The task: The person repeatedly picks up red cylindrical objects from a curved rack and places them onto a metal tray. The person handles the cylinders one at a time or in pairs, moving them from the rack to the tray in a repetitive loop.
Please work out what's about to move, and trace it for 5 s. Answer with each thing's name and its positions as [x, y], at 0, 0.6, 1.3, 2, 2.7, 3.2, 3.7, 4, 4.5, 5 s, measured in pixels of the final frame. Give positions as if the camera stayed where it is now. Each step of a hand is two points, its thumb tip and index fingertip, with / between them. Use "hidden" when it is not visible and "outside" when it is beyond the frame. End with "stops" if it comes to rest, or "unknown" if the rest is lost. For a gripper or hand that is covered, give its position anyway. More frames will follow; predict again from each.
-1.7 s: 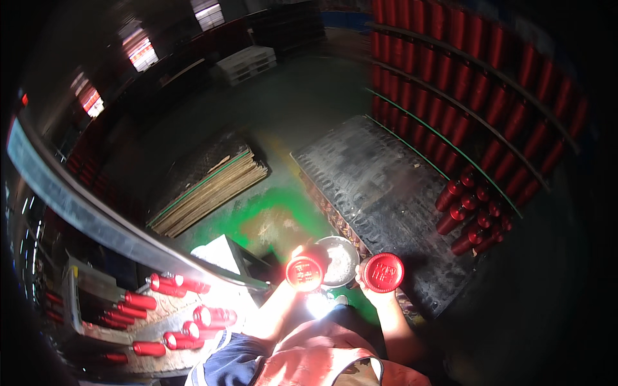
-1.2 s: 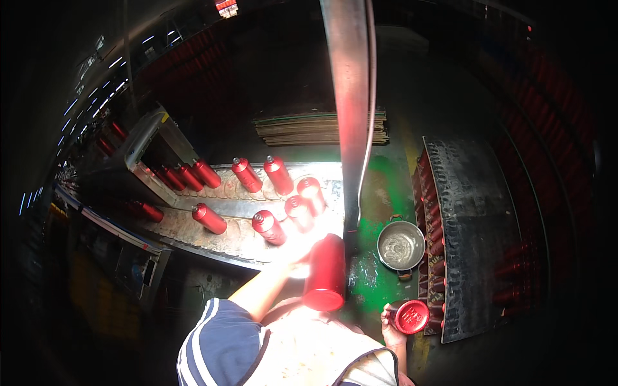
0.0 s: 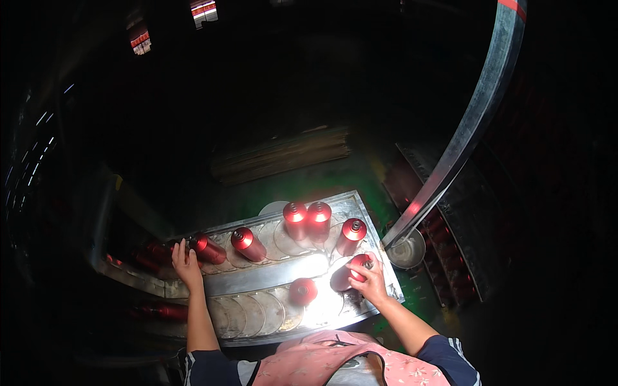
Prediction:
red metallic bottle: [351, 272] [382, 250] hidden hidden hidden hidden hidden hidden hidden hidden
red metallic bottle: [501, 228] [501, 228] [501, 228] [496, 230] [461, 232] [425, 210] [423, 203] [420, 205] [411, 274] [296, 285]
red metallic bottle: hidden hidden [526, 244] [523, 249] [504, 250] [481, 209] [480, 202] [482, 208] [474, 274] [444, 285]
left hand: [191, 253]/[183, 241] [422, 277]/[424, 272] [494, 237]/[499, 230] [496, 237]/[501, 230] [453, 213]/[447, 212] [429, 214]/[433, 218] [426, 204]/[433, 208] [421, 208]/[429, 212] [411, 245]/[418, 249] [261, 261]/[268, 251]
right hand: [351, 282]/[349, 267] [433, 284]/[434, 273] [507, 281]/[510, 275] [515, 254]/[520, 246] [514, 250]/[508, 245] [474, 213]/[468, 207] [472, 204]/[466, 200] [475, 211]/[469, 205] [468, 269]/[459, 268] [437, 264]/[424, 277]

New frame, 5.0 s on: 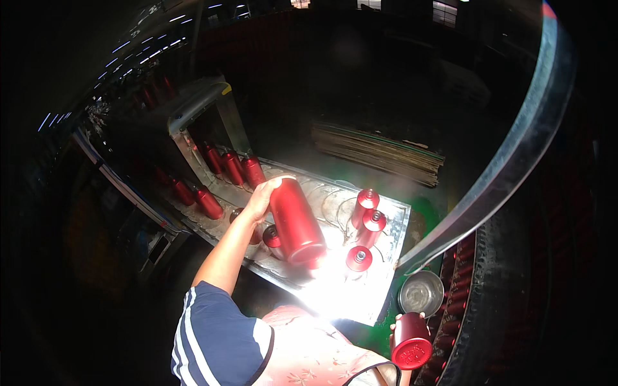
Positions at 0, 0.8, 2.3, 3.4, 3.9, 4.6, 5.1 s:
red metallic bottle: [296, 222] [262, 164] hidden hidden hidden hidden hidden
red metallic bottle: [411, 340] [294, 177] hidden hidden hidden hidden hidden
red metallic bottle: hidden hidden hidden [212, 384] outside [314, 357] [460, 301]
red metallic bottle: hidden hidden hidden [197, 369] outside outside [472, 352]
left hand: [284, 181]/[297, 182] [277, 175]/[278, 164] outside [209, 378]/[208, 381] outside [307, 341]/[332, 342] [468, 261]/[477, 268]
right hand: [425, 318]/[404, 318] [295, 188]/[295, 175] [200, 352]/[199, 358] [201, 366]/[196, 372] [189, 379]/outside outside [465, 377]/[471, 374]

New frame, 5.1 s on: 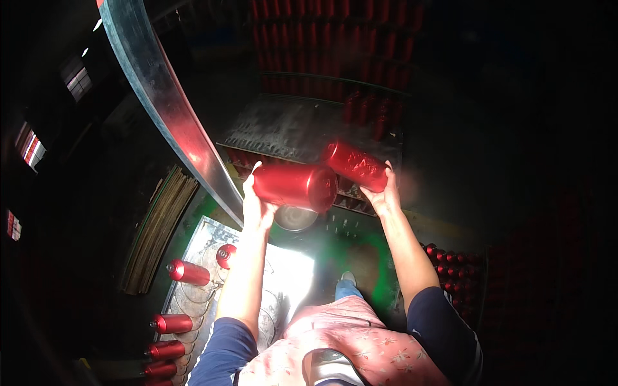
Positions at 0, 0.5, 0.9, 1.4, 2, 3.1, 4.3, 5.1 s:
red metallic bottle: [294, 186] [255, 153] [248, 145] [260, 159] [229, 290] [159, 345] hidden hidden
red metallic bottle: [357, 166] [300, 137] [292, 126] [313, 142] [340, 196] [169, 323] hidden hidden
red metallic bottle: [380, 126] [380, 126] [380, 126] [380, 126] [380, 126] [380, 126] [380, 126] [391, 138]
left hand: [251, 175]/[263, 164] [253, 157]/[273, 149] [250, 148]/[270, 141] [263, 160]/[281, 154] [187, 275]/[197, 267] [164, 355]/[156, 349] [376, 160]/[375, 153] [396, 141]/[399, 133]
right hand: [385, 169]/[383, 162] [316, 146]/[293, 147] [307, 138]/[283, 137] [317, 144]/[299, 147] [331, 196]/[313, 201] [179, 332]/[164, 328] [422, 174]/[424, 165] [407, 121]/[408, 111]

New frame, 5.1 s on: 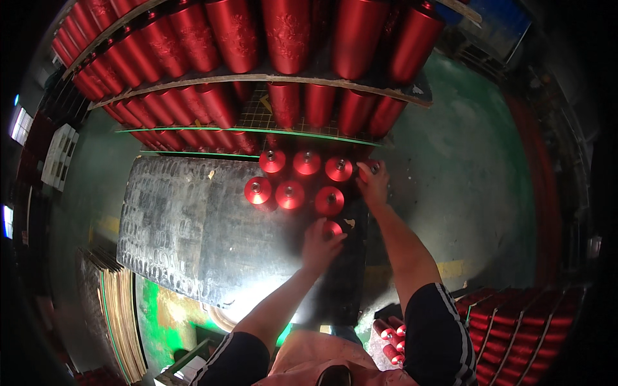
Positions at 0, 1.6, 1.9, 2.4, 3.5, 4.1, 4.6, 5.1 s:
red metallic bottle: [330, 233] [168, 364] [171, 379] outside hidden hidden hidden hidden
red metallic bottle: [369, 174] [174, 346] [188, 353] [266, 377] outside outside outside hidden
left hand: [339, 248]/[343, 234] [177, 349]/[184, 342] [178, 365]/[185, 358] outside unknown
right hand: [359, 181]/[360, 164] [187, 330]/[179, 340] [195, 334]/[188, 349] [261, 362]/[254, 374] outside outside outside outside

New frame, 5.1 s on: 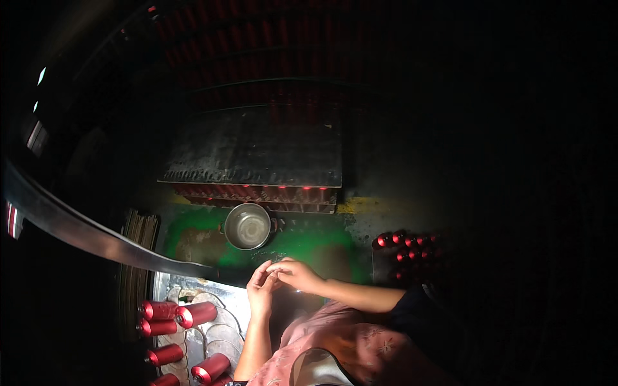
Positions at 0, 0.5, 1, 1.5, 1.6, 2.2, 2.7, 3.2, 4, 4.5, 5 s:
red metallic bottle: hidden hidden [405, 272] [405, 272] [401, 272] [397, 272] [381, 296] [258, 253] [177, 195] stops
red metallic bottle: hidden hidden hidden [423, 311] [424, 311] [417, 315] [418, 310] [342, 227] [203, 161] [204, 157] [212, 159]
left hand: [273, 274]/[271, 263] [372, 286]/[376, 286] [391, 315]/[395, 312] [384, 288]/[394, 277] [386, 284]/[396, 274] [389, 283]/[396, 275] [366, 305]/[363, 289] [226, 260]/[221, 244] [181, 210]/[192, 195] [177, 205]/[189, 191] [178, 203]/[194, 188]
right hand: [278, 276]/[268, 271] [390, 323]/[392, 316] [402, 344]/[405, 338] [405, 321]/[418, 313] [407, 317]/[421, 309] [414, 320]/[424, 314] [416, 317]/[425, 304] [371, 227]/[372, 212] [220, 162]/[202, 176] [216, 162]/[199, 171] [226, 158]/[206, 173]

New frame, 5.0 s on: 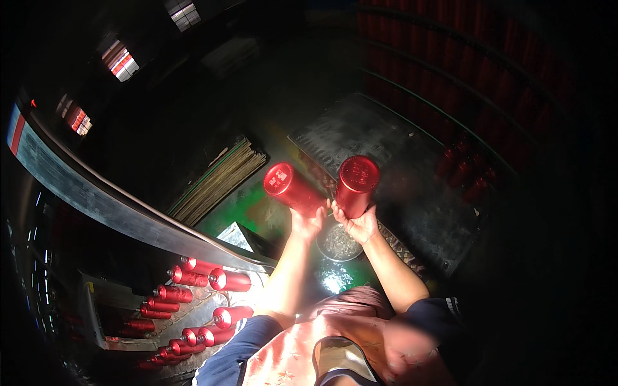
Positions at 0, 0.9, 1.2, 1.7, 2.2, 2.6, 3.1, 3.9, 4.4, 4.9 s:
red metallic bottle: [295, 190] [251, 365] [204, 383] [180, 351] [166, 357] [187, 355] hidden hidden hidden hidden
red metallic bottle: [355, 186] [357, 320] [292, 340] [171, 339] [177, 314] [178, 327] hidden hidden hidden hidden
left hand: [289, 195]/[317, 194] [237, 342]/[248, 339] [188, 374]/[192, 368] [196, 351]/[188, 345] [188, 360]/[182, 354] [217, 358]/[219, 355] outside outside outside outside
right hand: [372, 193]/[339, 193] [358, 310]/[344, 308] [292, 325]/[281, 324] [175, 330]/[170, 312] [188, 322]/[176, 314] [229, 344]/[222, 336] outside outside outside outside

